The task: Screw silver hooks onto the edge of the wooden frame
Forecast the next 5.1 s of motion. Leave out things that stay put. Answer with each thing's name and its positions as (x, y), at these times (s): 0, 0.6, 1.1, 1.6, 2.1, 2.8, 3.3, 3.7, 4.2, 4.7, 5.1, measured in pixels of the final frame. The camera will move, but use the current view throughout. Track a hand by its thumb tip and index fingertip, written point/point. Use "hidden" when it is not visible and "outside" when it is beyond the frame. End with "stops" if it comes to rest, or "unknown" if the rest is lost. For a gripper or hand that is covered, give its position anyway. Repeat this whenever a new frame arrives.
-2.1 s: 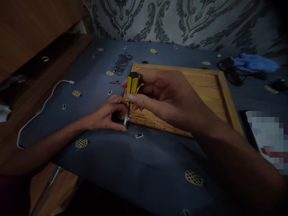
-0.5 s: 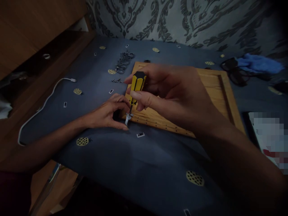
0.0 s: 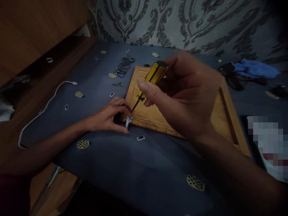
yellow and black screwdriver: (148, 85) (140, 92) (137, 94) (137, 95) (138, 95) (140, 93) (137, 97) (137, 95) (134, 98) (133, 100) (137, 94)
right hand: (132, 78)/(158, 86) (123, 94)/(143, 92) (121, 103)/(139, 100) unknown

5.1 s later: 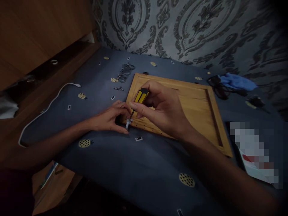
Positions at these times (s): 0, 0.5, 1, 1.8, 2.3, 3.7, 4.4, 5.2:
yellow and black screwdriver: (139, 100) (141, 101) (145, 96) (139, 102) (151, 91) (141, 101) (143, 99) (140, 100)
right hand: (125, 107)/(136, 102) (124, 108)/(141, 109) (131, 97)/(143, 100) (127, 110)/(135, 111) (134, 93)/(145, 98) (127, 108)/(133, 105) (127, 98)/(147, 105) (127, 108)/(133, 104)

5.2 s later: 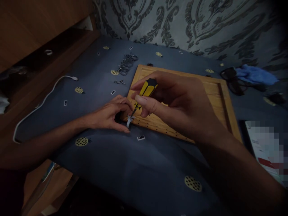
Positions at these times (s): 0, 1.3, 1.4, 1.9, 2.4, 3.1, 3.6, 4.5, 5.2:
yellow and black screwdriver: (144, 94) (146, 92) (146, 92) (146, 91) (147, 91) (149, 92) (146, 94) (159, 84) (146, 93)
right hand: (127, 103)/(135, 99) (129, 94)/(147, 100) (128, 94)/(147, 100) (131, 93)/(147, 98) (131, 93)/(148, 99) (129, 94)/(145, 96) (129, 96)/(144, 102) (137, 85)/(165, 95) (126, 99)/(145, 99)

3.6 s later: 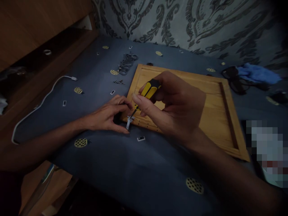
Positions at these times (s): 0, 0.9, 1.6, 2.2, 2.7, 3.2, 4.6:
yellow and black screwdriver: (146, 94) (160, 83) (146, 93) (142, 93) (153, 95) (151, 97) (151, 96)
right hand: (128, 96)/(144, 102) (137, 85)/(165, 95) (125, 99)/(144, 99) (123, 99)/(142, 100) (132, 94)/(160, 101) (134, 95)/(156, 101) (135, 95)/(153, 99)

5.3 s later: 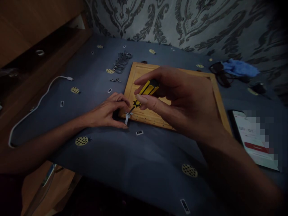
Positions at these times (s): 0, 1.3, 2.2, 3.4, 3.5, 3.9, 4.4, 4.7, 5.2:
yellow and black screwdriver: (144, 94) (142, 93) (145, 90) (154, 88) (151, 90) (146, 93) (144, 94) (145, 93) (142, 92)
right hand: (130, 102)/(135, 88) (127, 104)/(140, 101) (126, 96)/(150, 100) (133, 88)/(156, 101) (132, 89)/(155, 101) (127, 93)/(153, 103) (124, 99)/(146, 102) (125, 103)/(137, 103) (126, 101)/(138, 103)

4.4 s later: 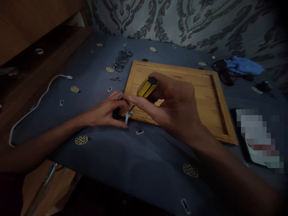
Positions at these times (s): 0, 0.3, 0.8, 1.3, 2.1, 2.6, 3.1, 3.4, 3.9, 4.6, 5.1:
yellow and black screwdriver: (144, 92) (145, 91) (142, 90) (150, 83) (153, 83) (148, 87) (147, 89) (146, 90) (157, 77) (159, 75) (155, 81)
right hand: (123, 97)/(146, 101) (125, 101)/(136, 102) (125, 99)/(138, 102) (133, 88)/(148, 98) (137, 89)/(147, 96) (134, 93)/(143, 99) (132, 95)/(140, 100) (133, 96)/(136, 97) (141, 86)/(143, 84) (147, 74)/(157, 73) (138, 82)/(155, 85)

